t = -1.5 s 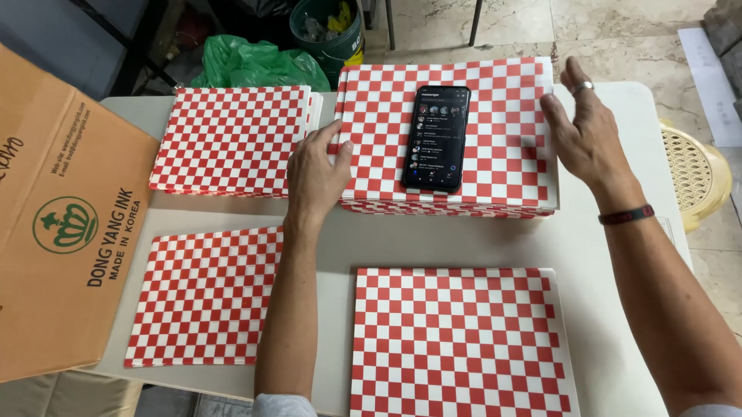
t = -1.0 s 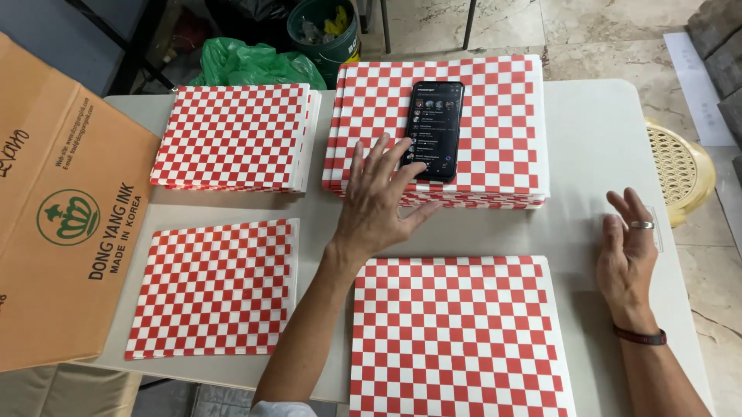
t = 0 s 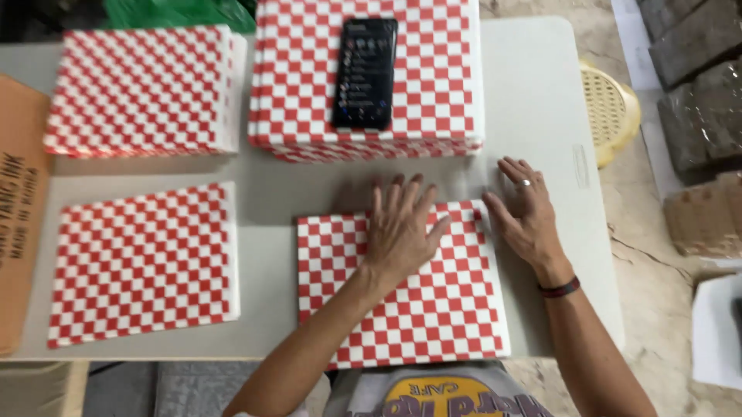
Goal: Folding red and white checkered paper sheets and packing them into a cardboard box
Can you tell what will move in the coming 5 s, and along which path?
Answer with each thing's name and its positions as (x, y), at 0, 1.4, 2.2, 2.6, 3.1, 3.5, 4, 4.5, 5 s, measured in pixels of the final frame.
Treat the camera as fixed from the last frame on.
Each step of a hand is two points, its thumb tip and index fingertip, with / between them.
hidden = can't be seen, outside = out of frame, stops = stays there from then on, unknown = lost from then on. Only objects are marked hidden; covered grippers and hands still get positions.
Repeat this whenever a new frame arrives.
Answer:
left hand: (447, 221)/(434, 189) (442, 219)/(425, 233) (443, 220)/(435, 222) (445, 235)/(437, 223) (436, 230)/(441, 226) (427, 228)/(424, 241) (436, 228)/(425, 233) (438, 221)/(424, 231) (427, 211)/(429, 237)
right hand: (483, 198)/(501, 163) (472, 201)/(486, 167) (473, 202)/(487, 167) (497, 189)/(498, 162) (494, 191)/(498, 164) (482, 202)/(493, 168) (467, 211)/(488, 170) (462, 214)/(488, 169) (476, 211)/(475, 205)

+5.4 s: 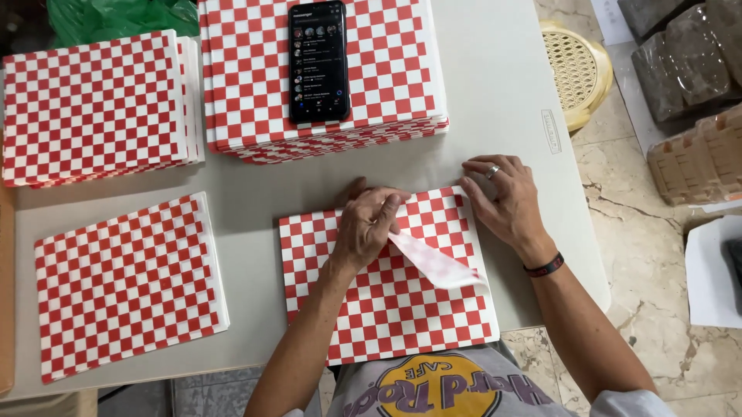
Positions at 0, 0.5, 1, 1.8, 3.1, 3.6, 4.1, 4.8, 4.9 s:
left hand: (396, 197)/(396, 236) (409, 211)/(395, 226) (414, 222)/(407, 218) (404, 218)/(409, 215) (413, 222)/(423, 205) (407, 230)/(406, 225) (393, 211)/(417, 189) (409, 217)/(396, 232) (410, 219)/(398, 232)
right hand: (463, 182)/(463, 170) (451, 189)/(459, 161) (468, 206)/(459, 195) (474, 213)/(451, 207) (454, 225)/(455, 229) (458, 222)/(461, 215) (441, 245)/(442, 254) (445, 204)/(470, 158) (440, 205)/(467, 160)

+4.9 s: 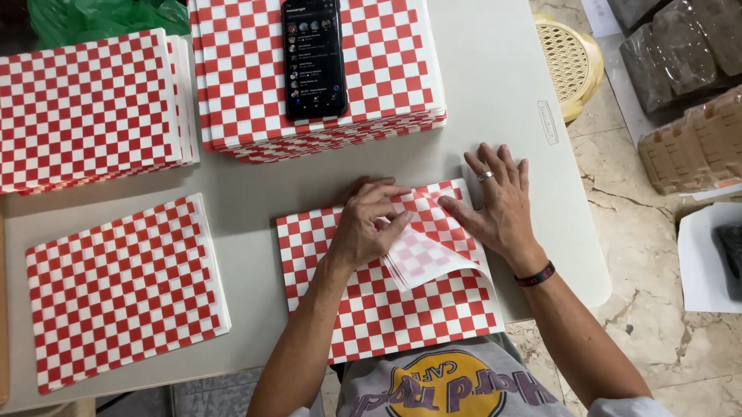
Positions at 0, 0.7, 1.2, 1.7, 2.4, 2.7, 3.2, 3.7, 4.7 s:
left hand: (410, 216)/(398, 229) (411, 209)/(390, 227) (401, 205)/(395, 231) (411, 218)/(403, 196) (403, 209)/(398, 194) (412, 207)/(390, 229) (402, 205)/(395, 209) (409, 208)/(392, 226) (417, 229)/(403, 222)
right hand: (439, 201)/(465, 155) (441, 199)/(469, 154) (454, 191)/(470, 156) (469, 178)/(474, 153) (457, 185)/(472, 155) (442, 197)/(469, 156) (463, 181)/(474, 154) (444, 200)/(469, 156) (461, 204)/(455, 189)

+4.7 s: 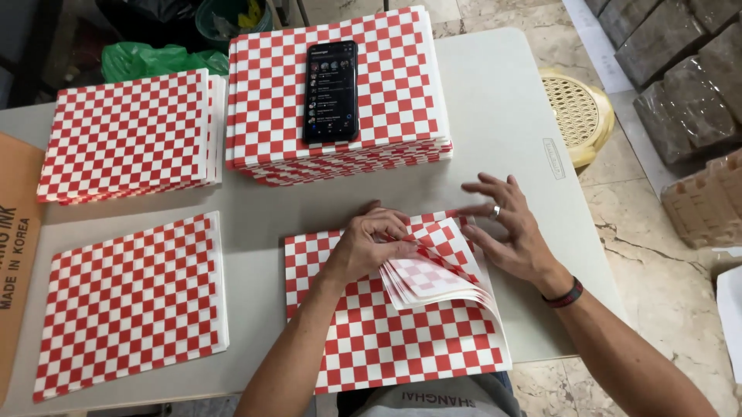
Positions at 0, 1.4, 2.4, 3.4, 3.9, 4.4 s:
left hand: (417, 252)/(404, 245) (404, 254)/(404, 250) (397, 244)/(410, 242) (411, 242)/(404, 251) (419, 244)/(407, 248) (405, 225)/(401, 249)
right hand: (462, 229)/(457, 214) (471, 231)/(460, 253) (463, 266)/(446, 245) (462, 215)/(473, 183) (450, 227)/(469, 184) (462, 221)/(474, 184)

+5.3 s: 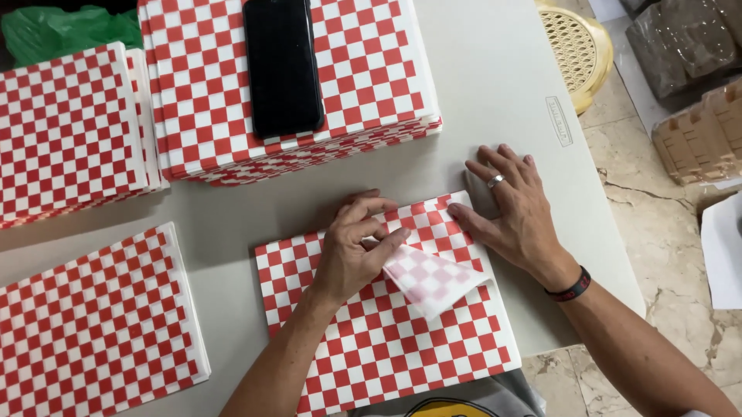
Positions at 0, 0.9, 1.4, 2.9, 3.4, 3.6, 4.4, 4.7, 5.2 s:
left hand: (407, 232)/(389, 248) (409, 236)/(394, 243) (396, 224)/(396, 241) (401, 223)/(393, 249) (407, 236)/(396, 209) (409, 238)/(398, 228) (403, 232)/(406, 227) (400, 231)/(405, 225) (400, 238)/(404, 232)
right hand: (453, 210)/(468, 160) (444, 212)/(464, 167) (466, 197)/(468, 164) (460, 202)/(470, 163) (463, 194)/(469, 162) (473, 189)/(470, 162) (473, 192)/(471, 164) stops

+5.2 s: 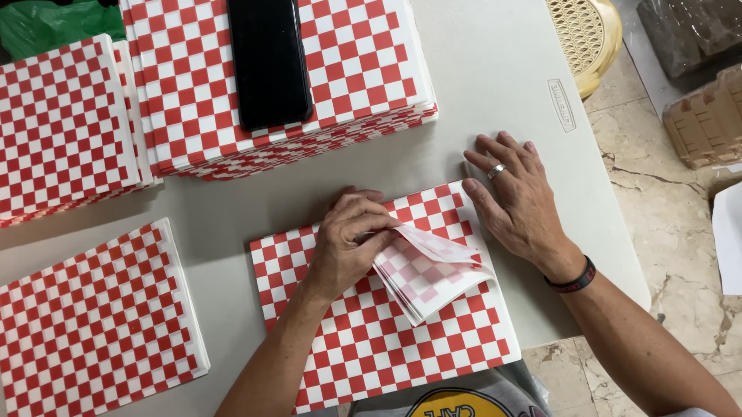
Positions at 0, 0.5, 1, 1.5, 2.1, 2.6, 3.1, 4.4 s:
left hand: (396, 230)/(400, 224) (394, 228)/(404, 219) (390, 233)/(389, 228) (400, 226)/(388, 241) (398, 229)/(386, 204) (401, 226)/(382, 242) (397, 225)/(383, 214) (401, 223)/(380, 242)
right hand: (467, 184)/(468, 153) (467, 184)/(465, 154) (465, 184)/(465, 154) (450, 197)/(465, 153) (466, 181)/(466, 151) (447, 200)/(464, 155) (461, 185)/(465, 153) (445, 200)/(462, 157)

